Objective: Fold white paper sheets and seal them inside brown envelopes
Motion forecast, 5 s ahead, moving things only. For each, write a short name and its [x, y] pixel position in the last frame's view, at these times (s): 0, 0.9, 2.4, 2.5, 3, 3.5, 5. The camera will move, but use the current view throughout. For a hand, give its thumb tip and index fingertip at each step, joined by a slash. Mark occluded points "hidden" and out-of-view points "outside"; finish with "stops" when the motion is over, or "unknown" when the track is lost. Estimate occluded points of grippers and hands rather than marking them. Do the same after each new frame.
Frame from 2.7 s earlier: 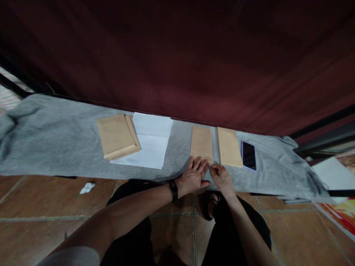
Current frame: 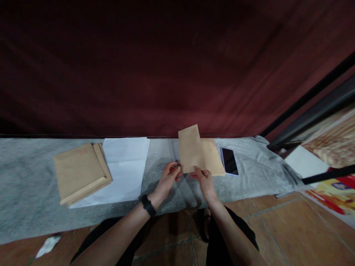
brown envelope: [191, 149] [182, 157] [180, 159] [181, 159] [180, 159] [182, 159] [213, 156]
left hand: [181, 167]/[179, 164] [177, 168]/[175, 156] [173, 185]/[178, 180] [175, 187]/[182, 180] [175, 186]/[181, 182] [177, 185]/[184, 179] [186, 175]/[188, 170]
right hand: [195, 167]/[192, 172] [185, 182]/[180, 173] [187, 183]/[183, 180] [187, 183]/[183, 181] [188, 183]/[184, 178] [191, 181]/[186, 173] [214, 169]/[218, 175]

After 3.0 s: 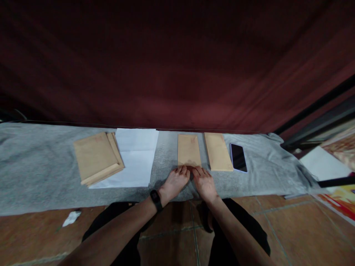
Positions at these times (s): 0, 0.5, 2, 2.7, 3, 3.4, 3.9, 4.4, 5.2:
brown envelope: [189, 151] [190, 151] [222, 151] [221, 151] [220, 151] stops
white paper sheet: [134, 157] [134, 157] [134, 157] [134, 157] [134, 157] [134, 157] [133, 156] [133, 157] [150, 159]
left hand: [182, 177]/[188, 173] [184, 176]/[192, 171] [194, 168]/[195, 163] [195, 172]/[199, 171] [195, 174]/[201, 173] [195, 175]/[201, 175] [165, 160]/[158, 149] [153, 161]/[147, 157] [165, 163]/[166, 162]
right hand: [195, 176]/[191, 170] [198, 173]/[193, 166] [222, 164]/[225, 170] [221, 164]/[220, 168] [221, 165]/[219, 169] [221, 166]/[219, 170] [211, 171]/[208, 173] [201, 169]/[199, 170] [196, 166]/[192, 168]

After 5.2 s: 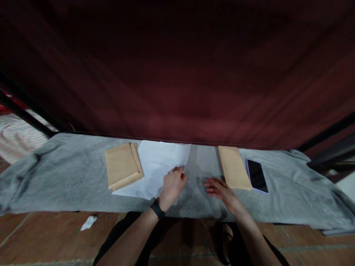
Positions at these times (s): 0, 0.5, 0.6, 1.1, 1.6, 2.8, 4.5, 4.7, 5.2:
white paper sheet: [168, 170] [193, 176] [193, 176] [197, 173] [196, 173] [196, 174] [188, 170] [194, 154] [201, 152]
left hand: [181, 174]/[182, 173] [205, 179]/[207, 178] [197, 174]/[198, 169] [185, 176]/[182, 165] [196, 184]/[196, 172] [189, 192]/[186, 178] [187, 146]/[185, 147] [186, 137]/[184, 138] [182, 155]/[180, 155]
right hand: [212, 180]/[208, 181] [212, 172]/[207, 173] [211, 172]/[207, 172] [216, 175]/[216, 167] [198, 182]/[198, 172] [203, 194]/[205, 180] [208, 155]/[210, 150] [213, 149]/[211, 147] [225, 160]/[221, 157]

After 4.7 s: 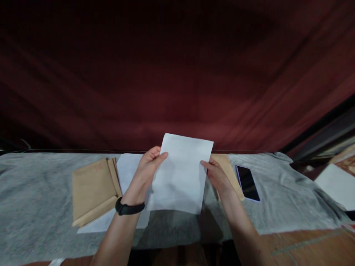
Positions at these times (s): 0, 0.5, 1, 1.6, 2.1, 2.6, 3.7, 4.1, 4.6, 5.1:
white paper sheet: [181, 173] [187, 173] [182, 202] [182, 190] [180, 191] [181, 195] [182, 188] stops
left hand: [170, 154]/[168, 154] [164, 181]/[162, 179] [164, 234]/[177, 209] [166, 199]/[166, 201] [164, 205]/[167, 201] [162, 209]/[155, 218] [161, 184]/[159, 185] [162, 184]/[159, 184] [162, 184]/[159, 183] [185, 192]/[185, 180]
right hand: [202, 163]/[200, 160] [215, 180]/[211, 175] [203, 226]/[190, 212] [204, 199]/[202, 194] [205, 201]/[204, 197] [202, 206]/[206, 212] [200, 188]/[203, 188] [195, 186]/[194, 175] [186, 193]/[186, 180] [188, 193]/[186, 180]

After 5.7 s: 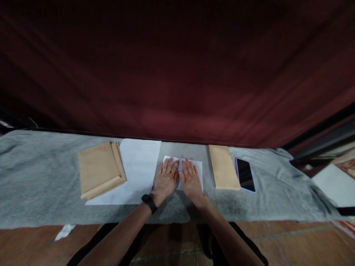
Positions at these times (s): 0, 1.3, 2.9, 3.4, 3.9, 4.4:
left hand: [176, 174]/[177, 163] [176, 168]/[171, 157] [188, 198]/[189, 181] [178, 179]/[179, 169] [170, 163]/[169, 155] [171, 161]/[168, 151]
right hand: [182, 173]/[183, 162] [191, 173]/[197, 163] [188, 172]/[187, 163] [185, 179]/[185, 167] [181, 186]/[182, 172] [178, 189]/[178, 172]

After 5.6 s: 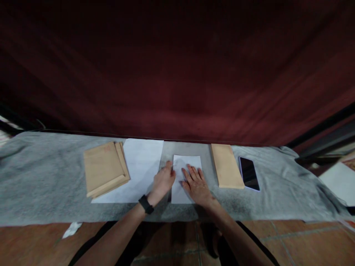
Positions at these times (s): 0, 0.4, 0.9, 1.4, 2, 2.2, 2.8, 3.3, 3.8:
right hand: [183, 183]/[183, 170] [186, 182]/[185, 170] [191, 181]/[196, 168] [193, 181]/[197, 170] [195, 182]/[200, 169] [196, 183]/[200, 170] [191, 192]/[186, 180] [177, 168]/[174, 161] [188, 179]/[185, 168]

